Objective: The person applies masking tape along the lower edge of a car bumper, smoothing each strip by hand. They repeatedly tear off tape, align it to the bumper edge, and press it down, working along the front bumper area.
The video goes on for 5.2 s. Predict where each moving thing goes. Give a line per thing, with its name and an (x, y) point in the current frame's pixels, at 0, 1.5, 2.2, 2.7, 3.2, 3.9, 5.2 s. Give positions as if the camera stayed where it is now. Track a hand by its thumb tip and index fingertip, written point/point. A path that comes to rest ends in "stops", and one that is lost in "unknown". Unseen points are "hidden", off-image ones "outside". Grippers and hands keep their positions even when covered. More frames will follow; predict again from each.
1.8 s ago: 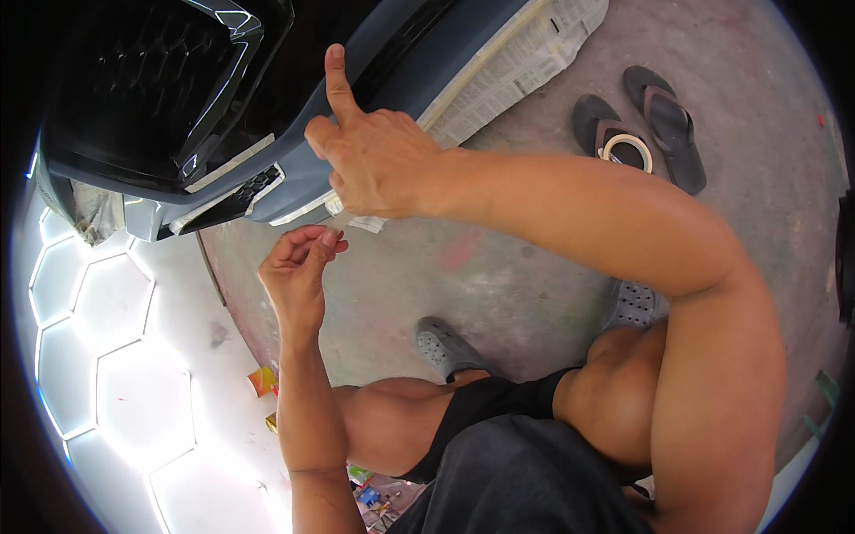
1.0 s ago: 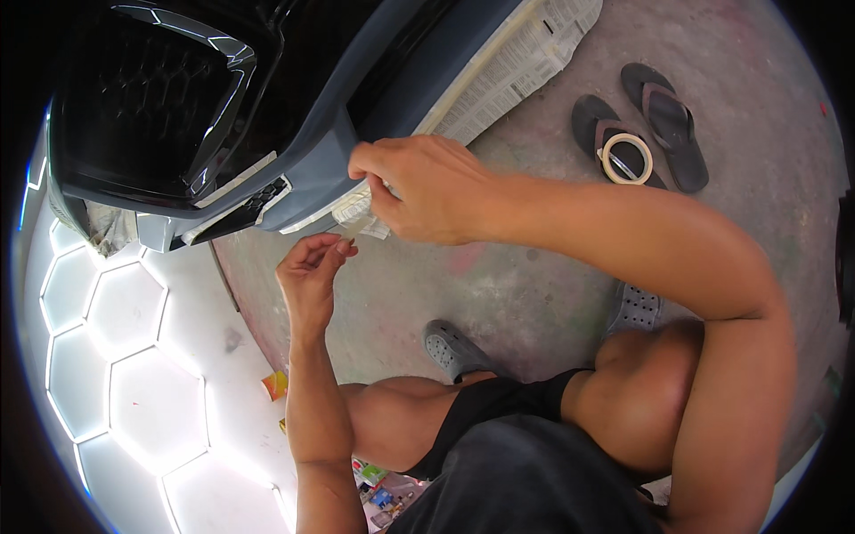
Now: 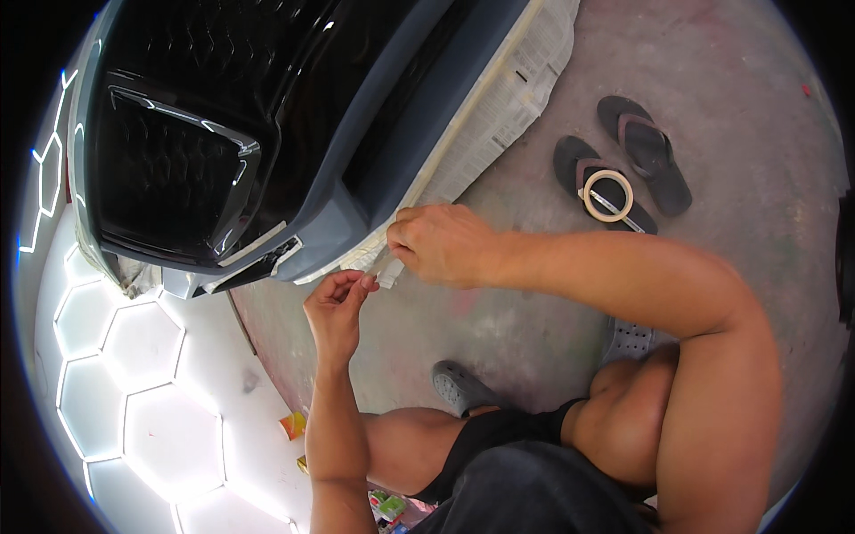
short strip of masking tape: (383, 262) (396, 254) (392, 259) (385, 272) (372, 282) (332, 228) (317, 208)
left hand: (367, 277)/(364, 275) (379, 267)/(376, 266) (376, 273)/(374, 271) (369, 289)/(366, 283) (357, 296)/(353, 290) (317, 253)/(314, 245) (310, 239)/(300, 228)
right hand: (401, 249)/(405, 250) (418, 237)/(421, 238) (412, 241)/(420, 242) (403, 256)/(409, 252) (385, 264)/(391, 260) (358, 214)/(352, 208) (353, 186)/(330, 185)

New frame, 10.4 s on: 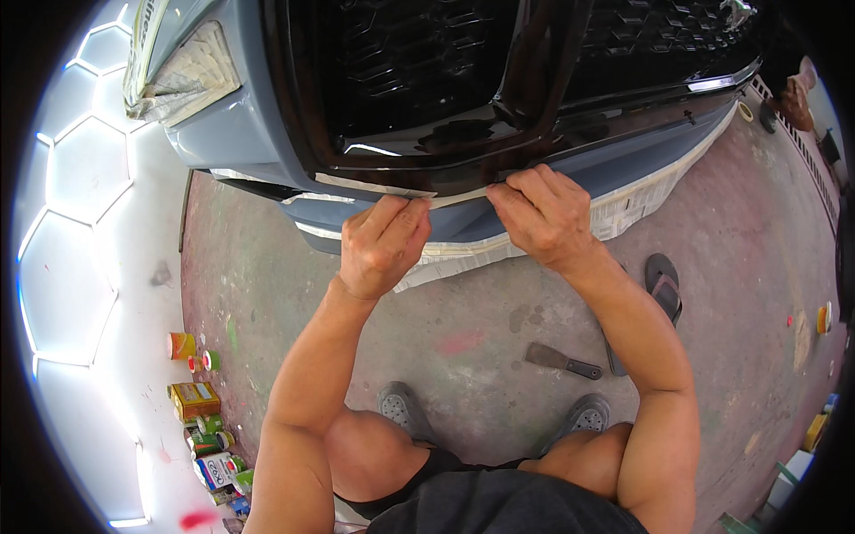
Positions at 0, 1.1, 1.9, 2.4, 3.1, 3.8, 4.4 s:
short strip of masking tape: (458, 198) (441, 188) (438, 195) (442, 197) (447, 204) (466, 191) (461, 196)
black-handled putty knife: (562, 360) (562, 360) (734, 258) (800, 191) (798, 184) hidden hidden
left hand: (419, 211)/(425, 202) (399, 201)/(407, 192) (395, 209)/(400, 202) (400, 210)/(405, 205) (402, 220)/(408, 208) (422, 205)/(426, 199) (429, 212)/(429, 204)
right hand: (502, 199)/(495, 186) (640, 275)/(641, 266) (628, 342)/(632, 325) (805, 203)/(798, 207) (810, 197)/(802, 197) (560, 197)/(560, 184) (501, 198)/(497, 188)

